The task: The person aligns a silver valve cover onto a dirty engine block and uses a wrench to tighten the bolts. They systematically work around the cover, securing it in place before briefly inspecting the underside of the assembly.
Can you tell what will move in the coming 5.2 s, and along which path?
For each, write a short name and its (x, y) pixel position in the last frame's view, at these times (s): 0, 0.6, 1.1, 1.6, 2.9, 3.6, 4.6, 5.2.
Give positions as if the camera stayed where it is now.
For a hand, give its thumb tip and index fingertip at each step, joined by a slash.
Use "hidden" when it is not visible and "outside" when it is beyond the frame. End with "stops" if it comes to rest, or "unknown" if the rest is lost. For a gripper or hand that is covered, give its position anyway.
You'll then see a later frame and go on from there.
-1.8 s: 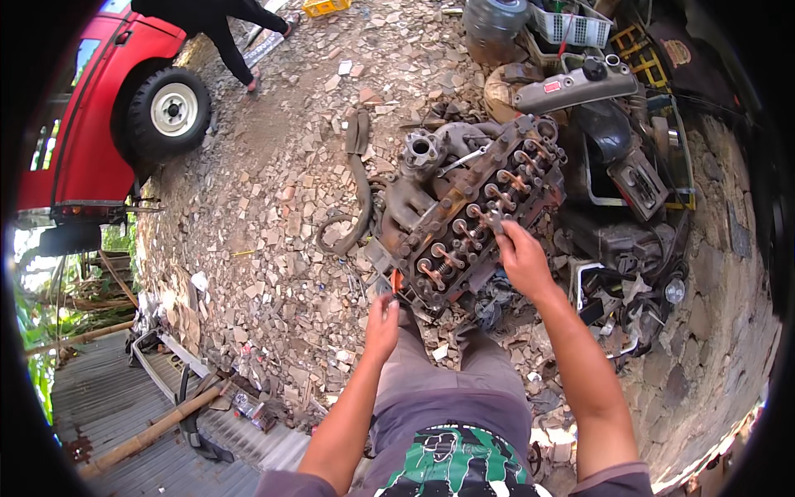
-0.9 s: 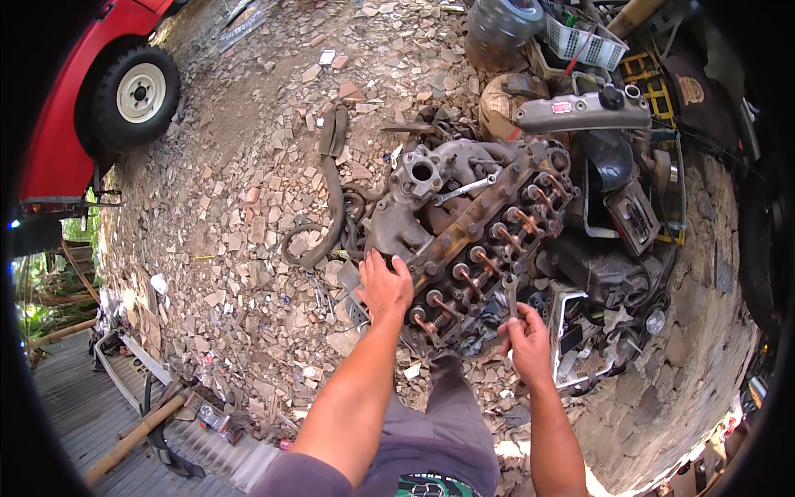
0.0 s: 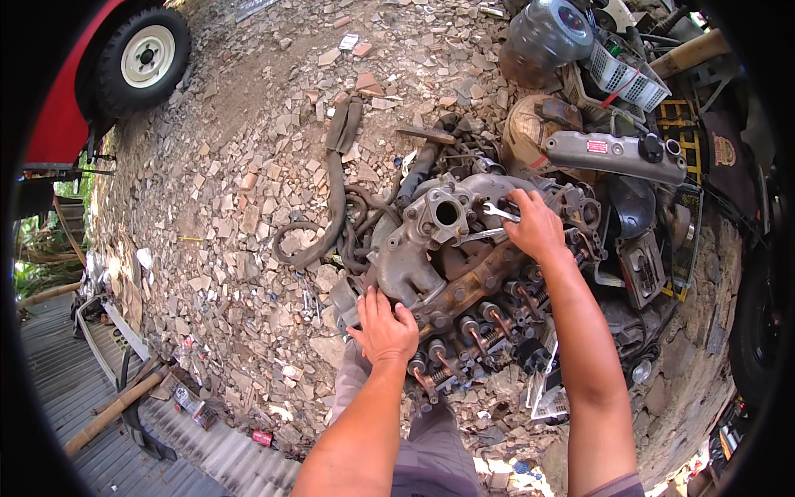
silver open-end wrench: (503, 214) (501, 223) (453, 281) (475, 269) (438, 269) stops
slim silver combination wrench: (482, 234) (482, 234) (482, 234) (482, 234) (476, 247) (437, 286) stops
right hand: (509, 221)/(514, 197) (505, 234)/(511, 212) (458, 294)/(464, 288) (478, 286)/(472, 277) (491, 251)/(495, 246) (482, 235)/(489, 230) (524, 249)/(524, 241) (508, 384)/(518, 360)

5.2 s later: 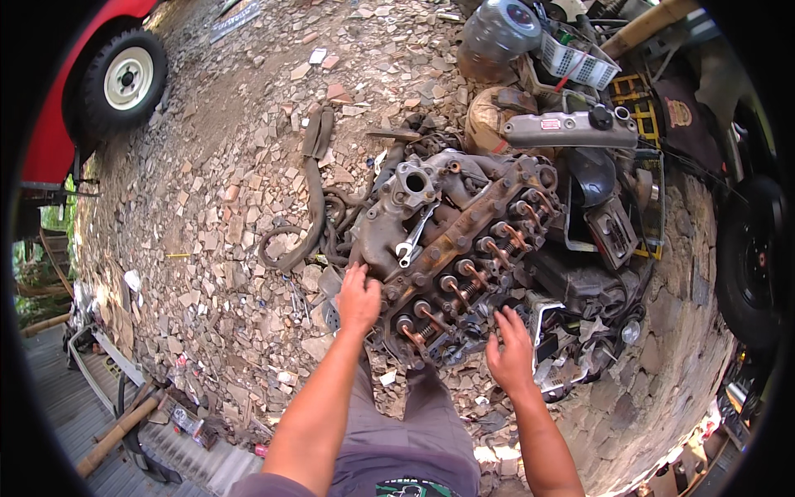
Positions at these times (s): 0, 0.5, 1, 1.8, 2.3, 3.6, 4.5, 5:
silver valve cover with red label and black cap: (570, 128) (570, 128) (570, 128) (570, 128) (570, 128) (624, 128) (476, 273) (478, 273)
left hand: (369, 281)/(362, 267) (294, 392)/(293, 394) (325, 425)/(319, 429) (335, 420)/(335, 416) (423, 435)/(423, 435) (451, 400)/(450, 398) (463, 448)/(463, 444) (431, 388)/(400, 381)
right hand: (494, 338)/(499, 314) (530, 405)/(530, 393) (524, 425)/(523, 413) (566, 378)/(564, 363) (598, 158)/(602, 129) (680, 135)/(690, 108) (557, 240)/(554, 180) (556, 239)/(553, 180)

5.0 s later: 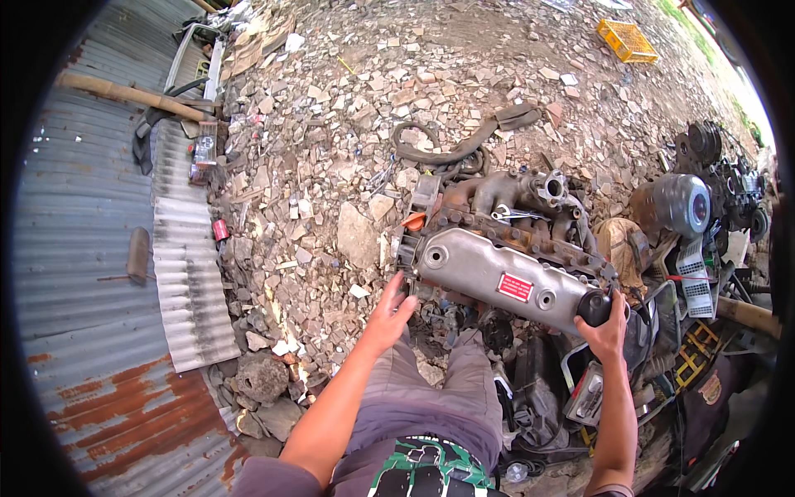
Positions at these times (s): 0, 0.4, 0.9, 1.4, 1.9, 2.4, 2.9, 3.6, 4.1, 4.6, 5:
small rusty cap nut: (578, 214) (578, 214) (578, 214) (578, 214) (578, 214) (578, 214) (578, 214) (578, 214) (582, 213) (621, 306) (609, 310)
left hand: (411, 299)/(398, 274) (440, 277)/(421, 254) (430, 278)/(419, 262) (433, 276)/(420, 259) (472, 300)/(476, 280) (504, 257)/(502, 246) (501, 256)/(499, 249) stops
right hand: (580, 321)/(616, 290) (580, 316)/(614, 285) (573, 312)/(603, 280) (570, 307)/(598, 274) (569, 310)/(606, 280) (589, 318)/(604, 301) (576, 231)/(581, 232) (605, 230)/(600, 230) (577, 221)/(584, 212) (620, 311)/(615, 307) (607, 317)/(608, 316)

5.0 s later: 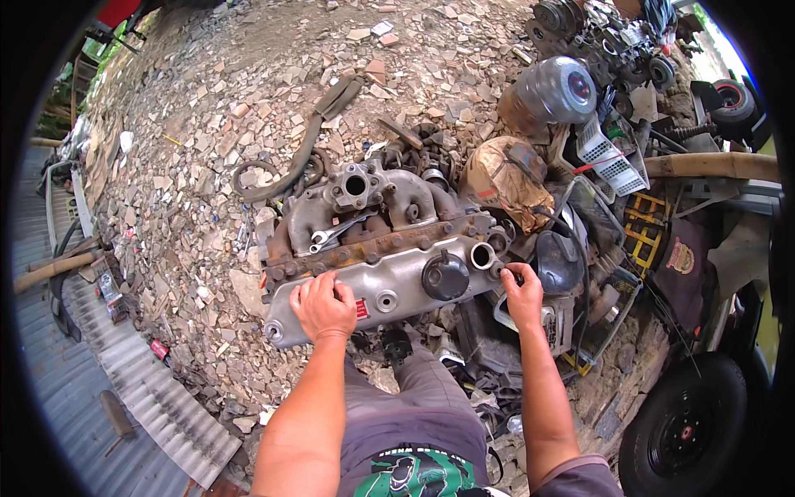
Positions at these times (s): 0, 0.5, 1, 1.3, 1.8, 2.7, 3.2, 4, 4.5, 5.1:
small rusty cap nut: (499, 268) (520, 266) (509, 269) (502, 267) (498, 270) stops
right hand: (505, 271)/(508, 268) (528, 267)/(526, 259) (510, 272)/(513, 267) (506, 270)/(506, 266) (503, 272)/(505, 267) (517, 272)/(516, 262) (503, 278)/(507, 264) (504, 274)/(507, 272) stops

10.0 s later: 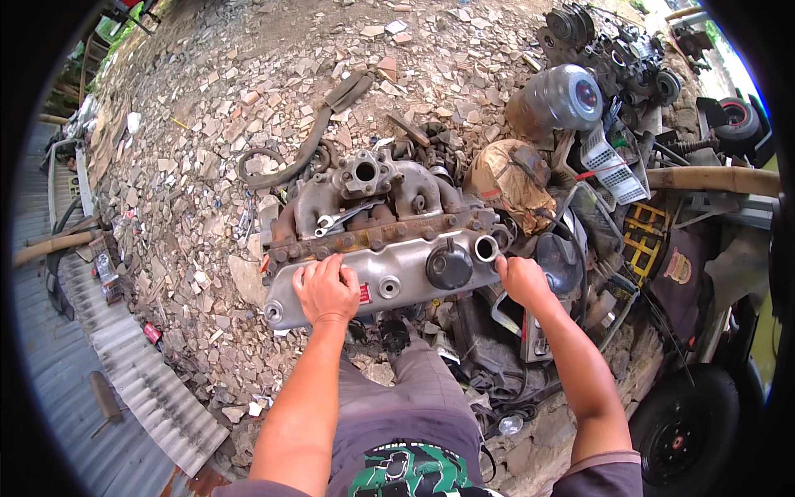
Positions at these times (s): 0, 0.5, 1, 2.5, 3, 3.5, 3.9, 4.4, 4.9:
small dark cap nut: (419, 203) (419, 203) (419, 203) (419, 203) (419, 203) (419, 203) (421, 207) (377, 234) (294, 311)
right hand: (499, 260)/(508, 275) (498, 270)/(512, 278) (498, 271)/(512, 277) (502, 263)/(513, 267) (504, 263)/(512, 277) (487, 240)/(502, 245) (420, 209)/(426, 195) (387, 236)/(382, 229) (302, 308)/(303, 299)

